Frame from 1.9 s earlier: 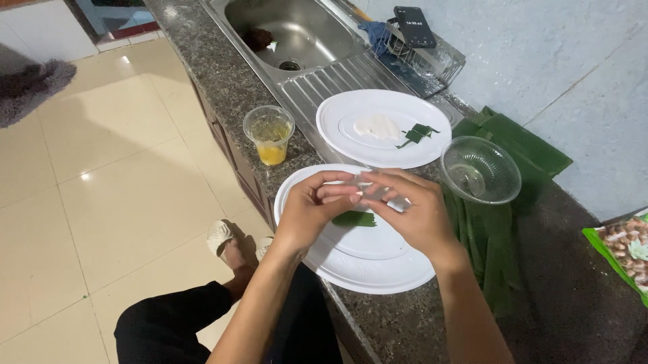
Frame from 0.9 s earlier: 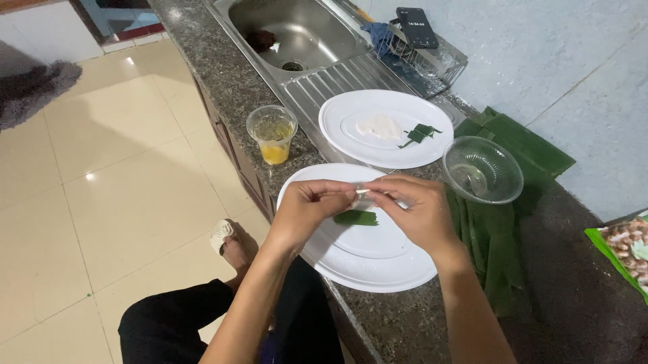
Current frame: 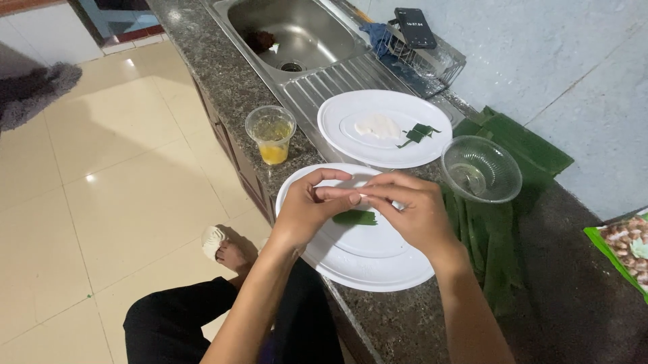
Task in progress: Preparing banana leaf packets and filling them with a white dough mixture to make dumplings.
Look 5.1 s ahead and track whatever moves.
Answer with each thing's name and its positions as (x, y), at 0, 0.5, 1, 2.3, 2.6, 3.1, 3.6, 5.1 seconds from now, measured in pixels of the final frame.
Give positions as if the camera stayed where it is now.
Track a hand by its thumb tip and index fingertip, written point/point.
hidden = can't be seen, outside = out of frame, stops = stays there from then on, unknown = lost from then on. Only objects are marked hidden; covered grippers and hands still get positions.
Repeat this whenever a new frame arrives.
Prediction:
left hand: (360, 200)/(350, 177) (359, 199)/(357, 187) (371, 201)/(366, 185) (361, 196)/(357, 182) (359, 195)/(353, 179) (360, 195)/(358, 183) (366, 200)/(360, 186) (365, 208)/(356, 178)

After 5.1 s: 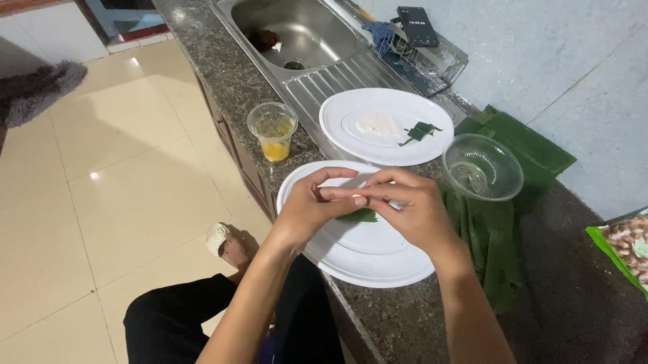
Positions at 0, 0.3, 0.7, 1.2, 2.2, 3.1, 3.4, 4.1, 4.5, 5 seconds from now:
small piece of white dough: (359, 197) (359, 196) (359, 194) (358, 191) (357, 196) (352, 214) (345, 219) stops
small banana leaf strip: (356, 215) (356, 215) (356, 215) (356, 215) (356, 215) (348, 224) (345, 221) stops
left hand: (365, 204)/(357, 175) (372, 210)/(362, 172) (367, 207)/(357, 171) (353, 198)/(351, 187) (356, 200)/(349, 176) (339, 218)/(341, 208) (349, 237)/(336, 206) (342, 240)/(337, 211) stops
right hand: (364, 199)/(357, 191) (359, 204)/(353, 196) (357, 202)/(353, 195) (358, 194)/(349, 185) (359, 200)/(351, 189) (358, 220)/(352, 214) (353, 221)/(347, 218) (348, 224)/(344, 219) (349, 221)/(345, 218) (372, 205)/(363, 194)

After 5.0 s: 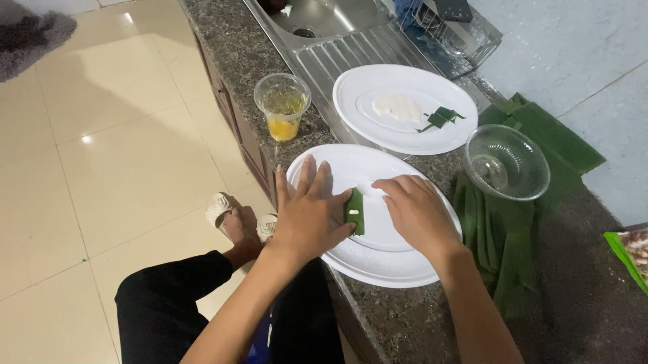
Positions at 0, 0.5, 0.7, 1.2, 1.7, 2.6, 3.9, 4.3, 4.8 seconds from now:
white plastic spoon: (377, 191) (380, 209) (381, 212) (378, 210) (379, 209) (374, 211) (383, 214) (387, 208) (382, 206)
right hand: (386, 199)/(377, 185) (392, 227)/(369, 217) (389, 227)/(367, 219) (393, 226)/(370, 218) (393, 226)/(372, 215) (393, 223)/(367, 213) (388, 229)/(378, 224) (393, 220)/(381, 214) (392, 223)/(378, 213)

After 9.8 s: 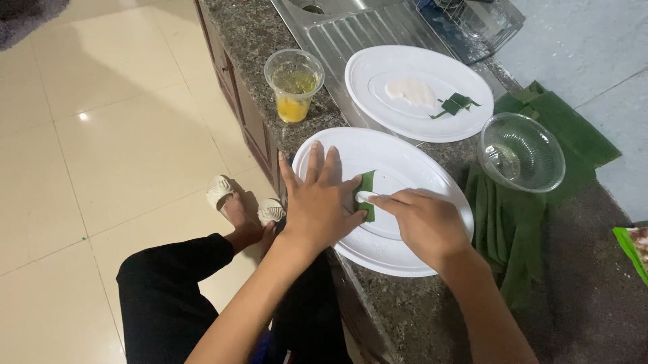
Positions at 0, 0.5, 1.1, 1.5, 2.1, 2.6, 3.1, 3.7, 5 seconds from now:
white plastic spoon: (383, 197) (386, 200) (387, 199) (385, 197) (388, 191) (386, 186) (389, 191) (391, 190) (414, 174)
left hand: (363, 217)/(359, 182) (363, 216)/(357, 183) (363, 216)/(358, 183) (362, 216)/(358, 182) (363, 217)/(358, 183) (362, 217)/(357, 184) (368, 218)/(360, 183) (370, 220)/(375, 181) (375, 205)/(374, 158)
right hand: (400, 214)/(380, 204) (400, 217)/(381, 211) (402, 216)/(386, 207) (401, 215)/(384, 206) (400, 208)/(383, 196) (399, 202)/(391, 191) (396, 206)/(391, 204) (399, 202)/(393, 202) (416, 188)/(404, 162)

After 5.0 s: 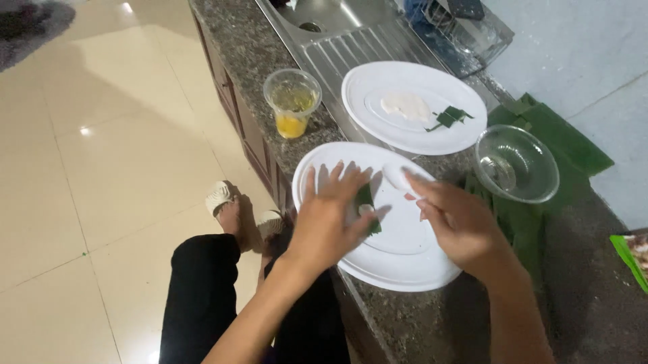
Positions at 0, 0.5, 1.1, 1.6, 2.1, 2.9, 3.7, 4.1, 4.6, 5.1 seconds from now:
white plastic spoon: (410, 188) (321, 87) (346, 150) (344, 164) (356, 138) (398, 200) (395, 202) (399, 199) (399, 200) (425, 187)
clear plastic cup of yellow filling: (293, 103) (294, 93) (313, 140) (321, 147) (318, 133) (298, 107) stops
left hand: (373, 218)/(370, 172) (320, 111)/(256, 43) (338, 167)/(303, 100) (341, 170)/(310, 110) (339, 159)/(305, 95) (348, 224)/(358, 219) (357, 229)/(369, 216) (352, 228)/(361, 218) (350, 195)/(355, 181) (352, 195)/(350, 181)
right hand: (412, 201)/(400, 176) (324, 96)/(315, 81) (341, 149)/(329, 147) (338, 158)/(326, 155) (376, 142)/(374, 133) (412, 198)/(405, 197) (406, 203)/(396, 199) (411, 198)/(402, 195) (411, 202)/(403, 197) (437, 183)/(445, 182)

